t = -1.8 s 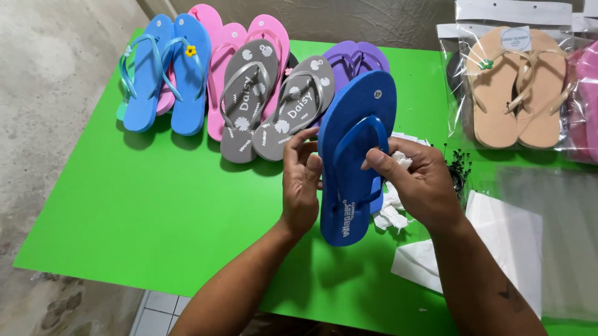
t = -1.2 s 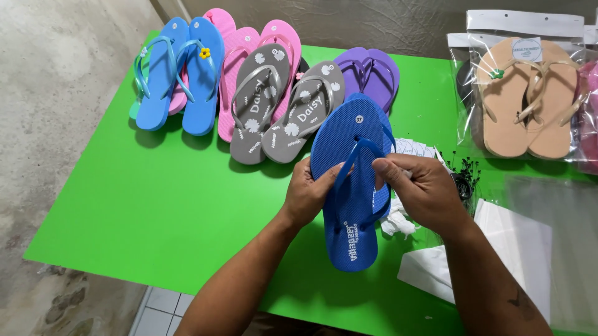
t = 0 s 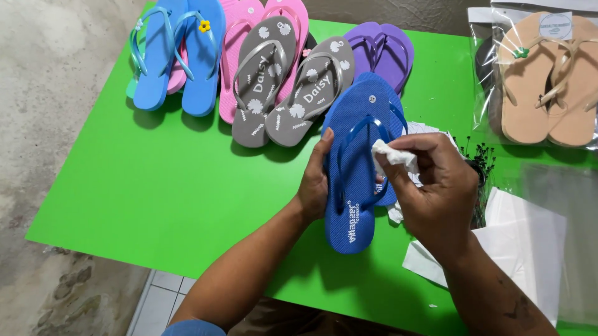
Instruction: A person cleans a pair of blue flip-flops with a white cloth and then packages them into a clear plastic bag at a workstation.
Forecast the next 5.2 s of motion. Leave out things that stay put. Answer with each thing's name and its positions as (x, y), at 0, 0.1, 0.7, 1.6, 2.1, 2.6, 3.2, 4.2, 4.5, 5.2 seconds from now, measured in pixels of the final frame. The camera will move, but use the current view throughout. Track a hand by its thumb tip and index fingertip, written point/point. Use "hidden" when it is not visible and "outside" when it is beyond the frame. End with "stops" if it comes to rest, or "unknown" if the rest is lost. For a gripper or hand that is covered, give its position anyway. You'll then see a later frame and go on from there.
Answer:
dark blue flip-flop (left foot): (357, 168) (359, 170) (357, 168) (351, 164) (367, 177) (337, 156) (375, 199) (376, 196) (374, 190) (373, 186)
small white wiping cloth: (394, 157) (403, 152) (378, 176) (387, 193) (420, 159) (380, 174) (424, 154) (435, 140) (478, 117) (470, 116)
left hand: (330, 130)/(376, 136) (335, 133)/(381, 144) (343, 145)/(368, 129) (329, 136)/(368, 125) (336, 135)/(389, 158) (296, 122)/(359, 120) (366, 158)/(401, 179) (357, 154)/(398, 161) (347, 145)/(399, 167) (341, 142)/(369, 162)
right hand: (379, 156)/(393, 149) (386, 150)/(400, 142) (373, 173)/(365, 166) (387, 195)/(364, 178) (432, 153)/(406, 147) (380, 171)/(370, 161) (397, 159)/(404, 147) (415, 138)/(424, 129) (459, 104)/(471, 112) (450, 106)/(465, 116)

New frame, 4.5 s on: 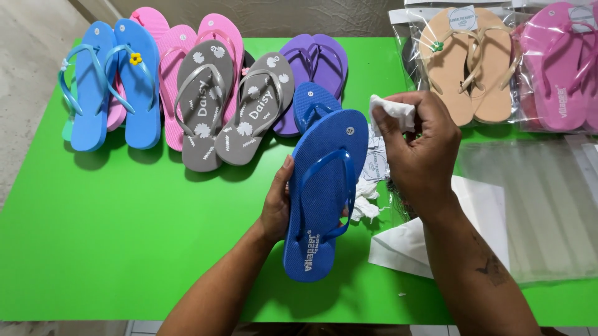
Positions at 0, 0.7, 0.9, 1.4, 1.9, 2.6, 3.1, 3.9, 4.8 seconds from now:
dark blue flip-flop (left foot): (322, 194) (320, 192) (309, 183) (310, 181) (313, 184) (309, 183) (313, 184) (317, 174) (287, 168)
small white wiping cloth: (393, 114) (389, 114) (373, 127) (333, 158) (373, 122) (344, 152) (351, 136) (365, 145) (301, 188)
left hand: (288, 156)/(344, 168) (282, 154)/(313, 169) (268, 149)/(304, 140) (268, 148)/(311, 147) (277, 153)/(321, 148) (267, 146)/(310, 142) (284, 158)/(329, 158) (335, 185)/(324, 149) (245, 150)/(287, 130)
right hand: (375, 105)/(387, 111) (370, 107)/(385, 114) (353, 130)/(364, 128) (324, 154)/(324, 150) (354, 117)/(368, 121) (324, 161)/(334, 157) (332, 143)/(344, 137) (342, 136)/(355, 136) (304, 183)/(290, 177)

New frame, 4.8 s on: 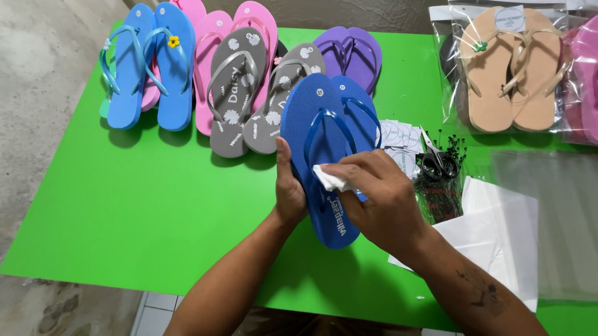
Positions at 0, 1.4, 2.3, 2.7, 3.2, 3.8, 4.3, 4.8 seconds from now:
dark blue flip-flop (left foot): (318, 159) (276, 140) (331, 160) (337, 162) (343, 166) (359, 181) (359, 183) (355, 185)
small white wiping cloth: (333, 179) (344, 202) (376, 199) (380, 206) (381, 188) (412, 173) (404, 129) (448, 104)
left hand: (278, 137)/(322, 121) (228, 132)/(282, 115) (286, 143)/(326, 133) (351, 164)/(334, 147) (340, 179)/(336, 164) (361, 198)/(363, 176) (377, 206)/(374, 172) (336, 156)/(372, 178)
right hand: (336, 175)/(323, 167) (332, 214)/(338, 204) (356, 190)/(370, 192) (360, 198)/(372, 198) (362, 181)/(375, 182) (392, 170)/(405, 171) (382, 122)/(396, 123) (424, 98)/(441, 104)

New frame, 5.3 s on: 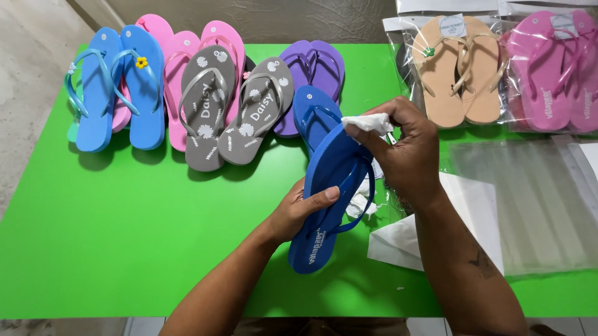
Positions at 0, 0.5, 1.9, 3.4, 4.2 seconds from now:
dark blue flip-flop (left foot): (330, 194) (332, 189) (303, 171) (292, 162) (263, 152)
small white wiping cloth: (368, 124) (406, 102) (391, 118) (339, 169) (304, 201)
left hand: (335, 195)/(348, 171) (342, 197)/(347, 161) (261, 142)/(308, 134) (253, 142)/(293, 138) (228, 140)/(267, 129)
right hand: (348, 127)/(361, 119) (386, 98)/(400, 108) (372, 115)/(381, 117) (319, 181)/(324, 168) (311, 210)/(294, 190)

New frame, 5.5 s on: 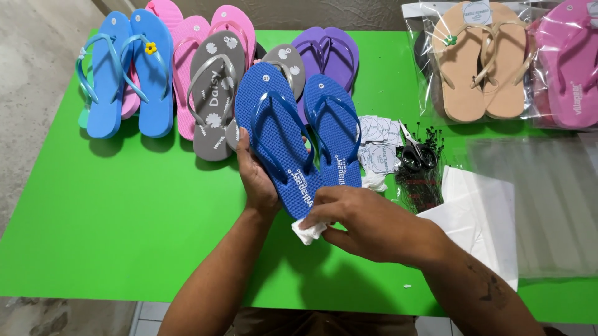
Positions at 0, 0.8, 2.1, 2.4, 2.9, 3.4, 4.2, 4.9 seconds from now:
dark blue flip-flop (left foot): (277, 140) (293, 154) (280, 151) (277, 142) (272, 122) stops
small white wiping cloth: (308, 230) hidden (411, 155) stops
thin black plastic tag fastener: hidden hidden hidden hidden hidden hidden (475, 74) (339, 112)
left hand: (248, 130)/(278, 112) (284, 133)/(267, 119) (269, 125)/(253, 120) (260, 116)/(254, 114) (262, 119)/(245, 100) (345, 173)/(351, 157) (337, 168)/(345, 155) (291, 131)/(274, 116)
right hand: (321, 230)/(311, 229) (373, 145)/(387, 124) (345, 143)/(348, 141) (353, 134)/(356, 132) (397, 112)/(398, 104) (416, 132)/(422, 138) (471, 80)/(471, 84) (343, 112)/(340, 110)

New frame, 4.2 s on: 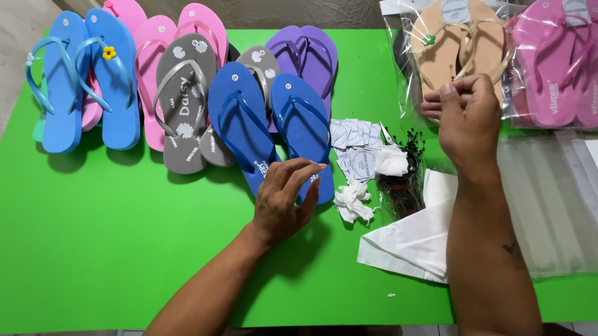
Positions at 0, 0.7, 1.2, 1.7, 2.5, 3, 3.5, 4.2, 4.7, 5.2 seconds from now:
thin black plastic tag fastener: (452, 78) (316, 119) (303, 126) (287, 135) (278, 138) (272, 129) (274, 134) (268, 132) stops
left hand: (316, 179)/(323, 166) (266, 141)/(248, 126) (272, 149)/(256, 122) (272, 142)/(259, 125) (263, 136)/(254, 136) (254, 142)/(255, 145) (276, 141)/(253, 118) (256, 132)/(257, 126) (256, 134)/(259, 128) (259, 135)/(264, 131)
right hand: (448, 85)/(449, 88) (320, 119)/(317, 117) (307, 121)/(304, 126) (294, 133)/(288, 132) (291, 137)/(289, 136) (278, 126)/(291, 130) (280, 126)/(280, 121) (275, 129)/(277, 127) (276, 129)/(275, 129) (274, 131)/(272, 131)

